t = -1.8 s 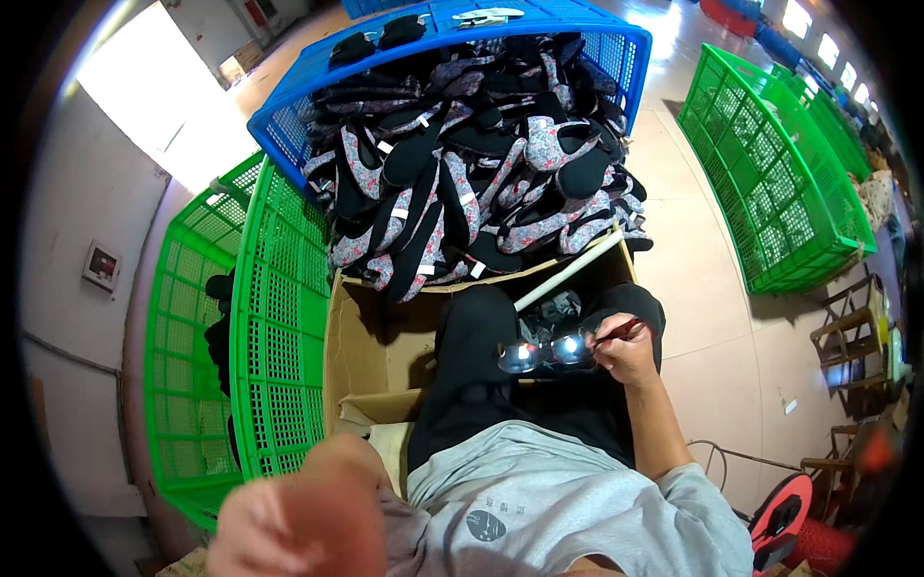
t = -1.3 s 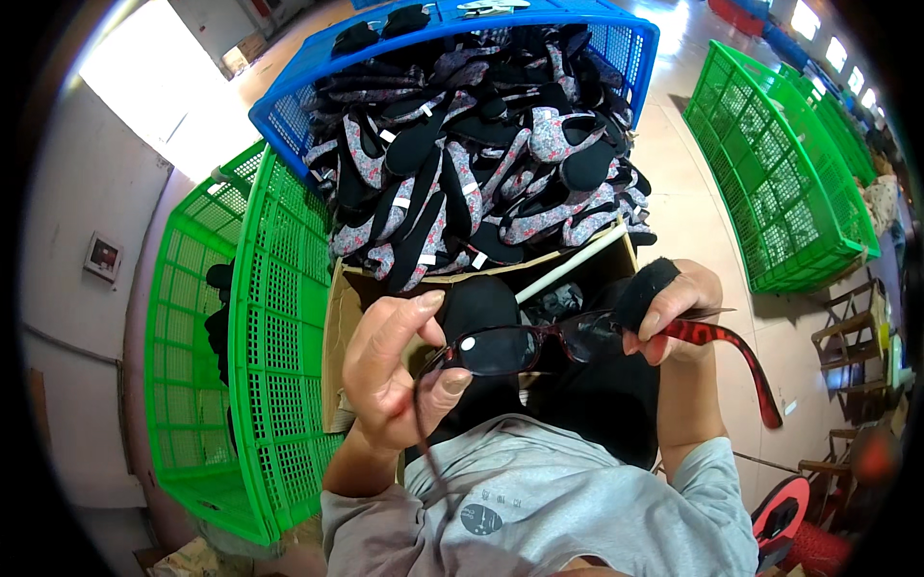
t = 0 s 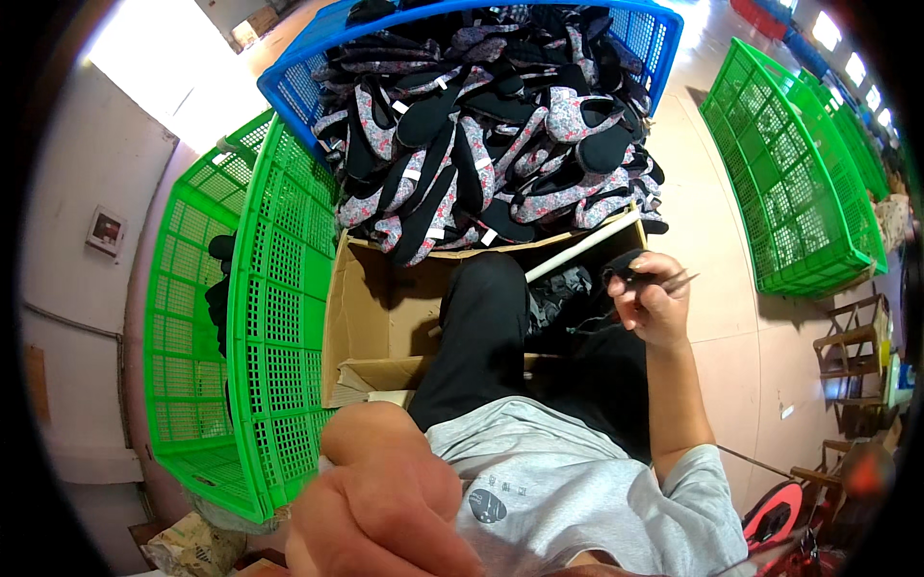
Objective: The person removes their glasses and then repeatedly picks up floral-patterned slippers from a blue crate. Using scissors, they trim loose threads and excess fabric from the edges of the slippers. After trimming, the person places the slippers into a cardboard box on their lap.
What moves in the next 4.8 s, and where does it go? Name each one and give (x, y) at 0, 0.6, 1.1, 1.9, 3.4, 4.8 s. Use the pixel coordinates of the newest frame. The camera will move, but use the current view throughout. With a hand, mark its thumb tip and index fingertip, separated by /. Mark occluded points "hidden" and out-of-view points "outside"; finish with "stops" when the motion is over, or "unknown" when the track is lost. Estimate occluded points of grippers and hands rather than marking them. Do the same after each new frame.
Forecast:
small thread-snip scissors: (664, 281) (624, 280) (618, 285) (621, 285) (619, 275) (558, 287)
floral slipper with black sole: (390, 228) (390, 228) (390, 228) (390, 228) (381, 225) (482, 352)
left hand: outside outside outside outside (371, 239)/(384, 242) (491, 267)/(501, 273)
right hand: (646, 291)/(632, 264) (603, 281)/(590, 269) (597, 288)/(583, 274) (599, 288)/(585, 274) (603, 267)/(583, 257) (534, 297)/(524, 287)

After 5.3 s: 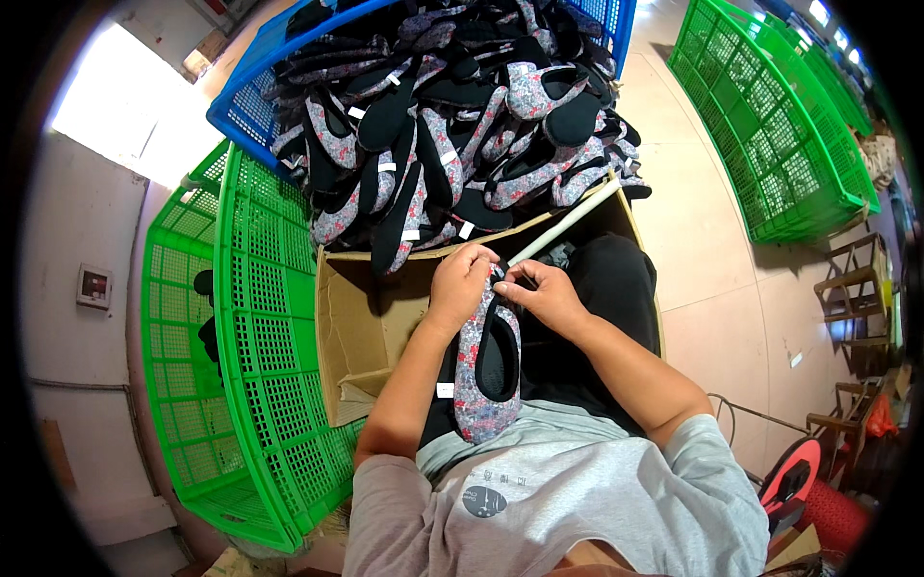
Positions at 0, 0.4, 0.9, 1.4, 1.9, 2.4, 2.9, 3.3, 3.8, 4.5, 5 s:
small thread-snip scissors: (528, 278) (541, 266) (558, 256) (549, 255) (549, 257) (537, 275) (523, 286) (521, 287) (515, 290) (505, 294) (503, 292)
left hand: (484, 260)/(491, 258) (488, 266)/(493, 255) (487, 276)/(492, 269) (490, 284)/(492, 280) (483, 277)/(484, 282) (493, 282)/(497, 277) (503, 287)/(497, 284) (494, 281)/(490, 274) (479, 307)/(484, 285) (486, 300)/(478, 292) (487, 300)/(482, 292)
right hand: (501, 288)/(509, 289) (513, 271)/(518, 275) (532, 254)/(539, 263) (523, 258)/(529, 265) (527, 261)/(524, 263) (551, 254)/(534, 255) (534, 282)/(527, 284) (531, 282)/(526, 286) (526, 288)/(520, 287) (510, 302)/(514, 293) (507, 300)/(513, 290)

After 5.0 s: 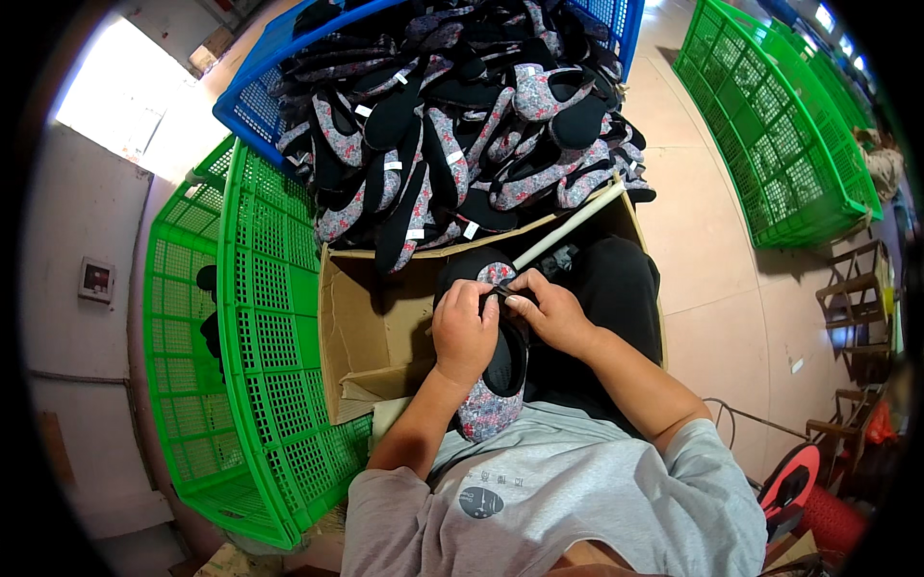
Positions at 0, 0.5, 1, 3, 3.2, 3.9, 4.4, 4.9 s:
small thread-snip scissors: (507, 293) (507, 291) (527, 278) (546, 270) (533, 287) (517, 282) (514, 278) (513, 275)
left hand: (491, 300)/(486, 292) (491, 300)/(486, 292) (486, 297)/(484, 275) (505, 266)/(498, 275) (504, 264)/(500, 273) stops
right hand: (511, 300)/(517, 291) (512, 298)/(517, 290) (511, 298)/(518, 261) (554, 264)/(542, 273) (537, 286)/(536, 293) (521, 285)/(524, 290) (517, 282)/(523, 285) (514, 280)/(522, 285)

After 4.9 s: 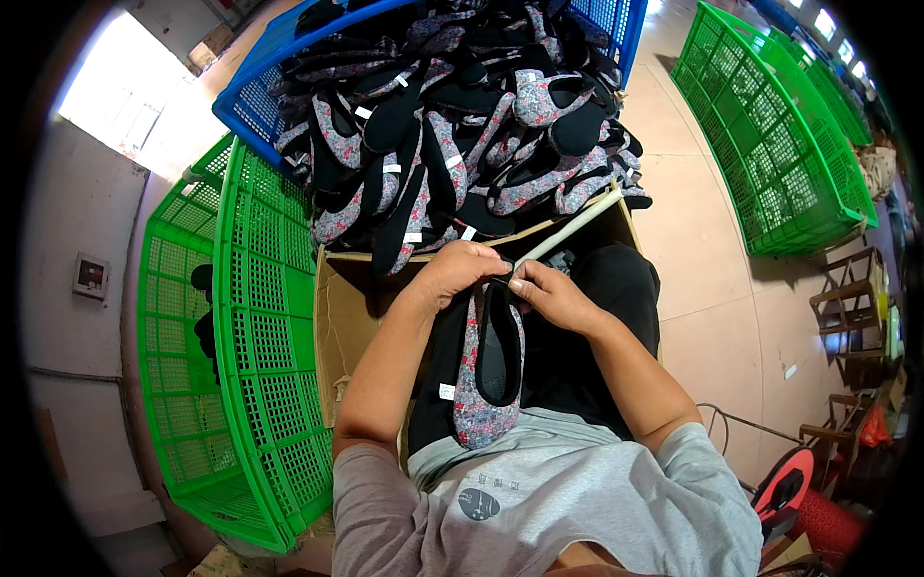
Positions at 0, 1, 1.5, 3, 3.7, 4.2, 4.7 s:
left hand: (505, 267)/(505, 275) (508, 266)/(506, 277) (507, 265)/(505, 272) (508, 265)/(507, 273) (502, 248)/(498, 254) (497, 293)/(499, 275) (481, 302)/(477, 299)
right hand: (512, 285)/(520, 290) (510, 281)/(520, 292) (514, 278)/(518, 292) (512, 281)/(517, 292) (522, 273)/(519, 288) (527, 272)/(521, 288) (525, 288)/(518, 289)

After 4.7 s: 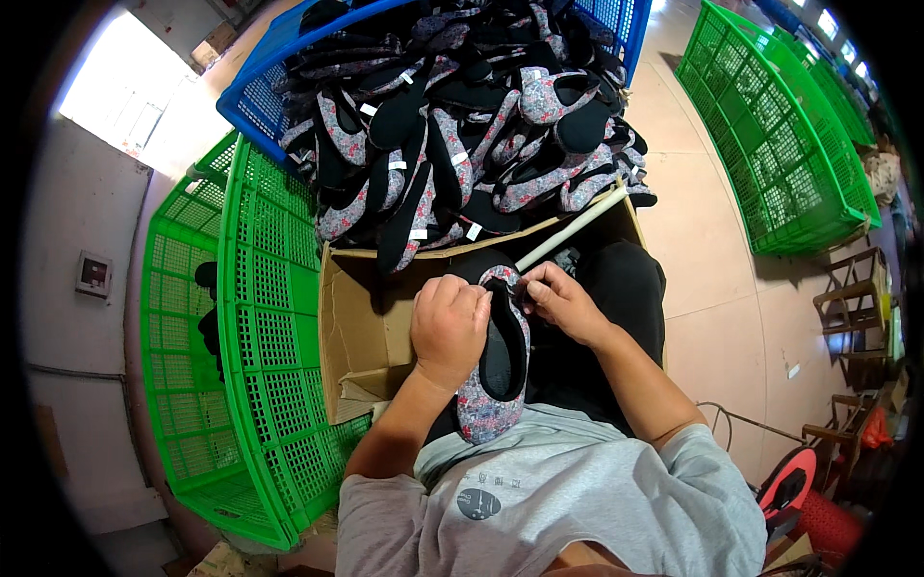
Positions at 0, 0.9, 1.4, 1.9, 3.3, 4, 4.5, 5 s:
small thread-snip scissors: (524, 284) (514, 301) (513, 299) (512, 301) (530, 286) (529, 290) (518, 295) (516, 294)
left hand: (487, 299)/(483, 295) (494, 308)/(490, 305) (496, 307)/(492, 305) (502, 307)/(498, 303) (494, 312)/(510, 287) (486, 297)/(493, 281) stops
right hand: (530, 285)/(523, 286) (516, 314)/(526, 297) (515, 312)/(525, 295) (515, 311)/(519, 303) (542, 286)/(533, 290) (538, 291)/(532, 291) (524, 305)/(527, 293) (522, 305)/(524, 294)

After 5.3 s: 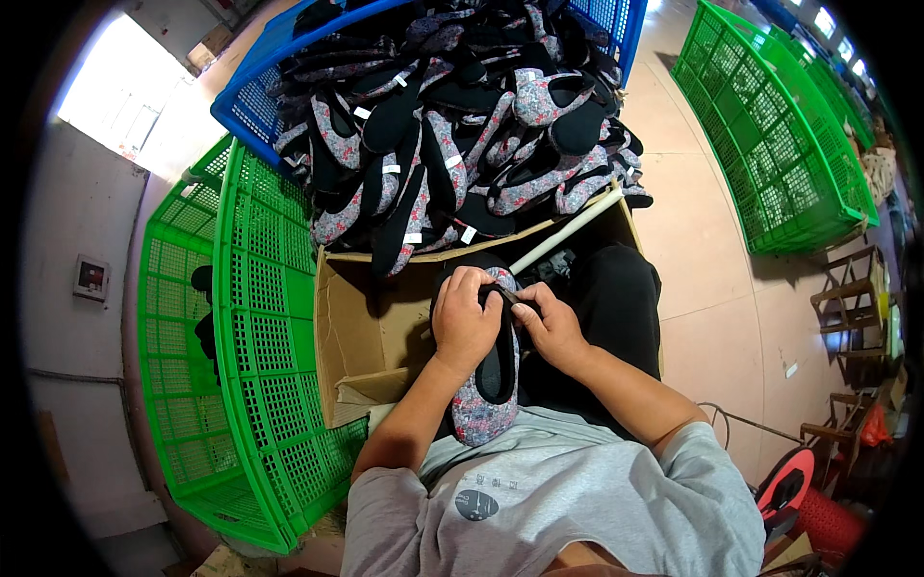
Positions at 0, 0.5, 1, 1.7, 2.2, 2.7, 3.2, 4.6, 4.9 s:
small thread-snip scissors: (513, 299) (525, 287) (523, 283) (525, 316) (532, 309) (522, 295) (539, 292) (560, 297) (559, 293)
floral slipper with black sole: (487, 356) (486, 356) (490, 357) (493, 384) (494, 387) (486, 368) (442, 302) (468, 310) (467, 314)
left hand: (491, 294)/(485, 286) (492, 294)/(487, 284) (477, 301)/(477, 273) (479, 345)/(486, 327) (484, 340)/(507, 341) (472, 348)/(479, 294) (387, 311)/(396, 276) (521, 314)/(531, 299) (524, 302)/(525, 294)
right hand: (516, 308)/(520, 298) (531, 288)/(529, 291) (512, 309)/(521, 269) (525, 331)/(506, 316) (519, 346)/(509, 321) (503, 315)/(500, 310) (518, 315)/(516, 295) (525, 322)/(535, 274) (524, 319)/(531, 275)

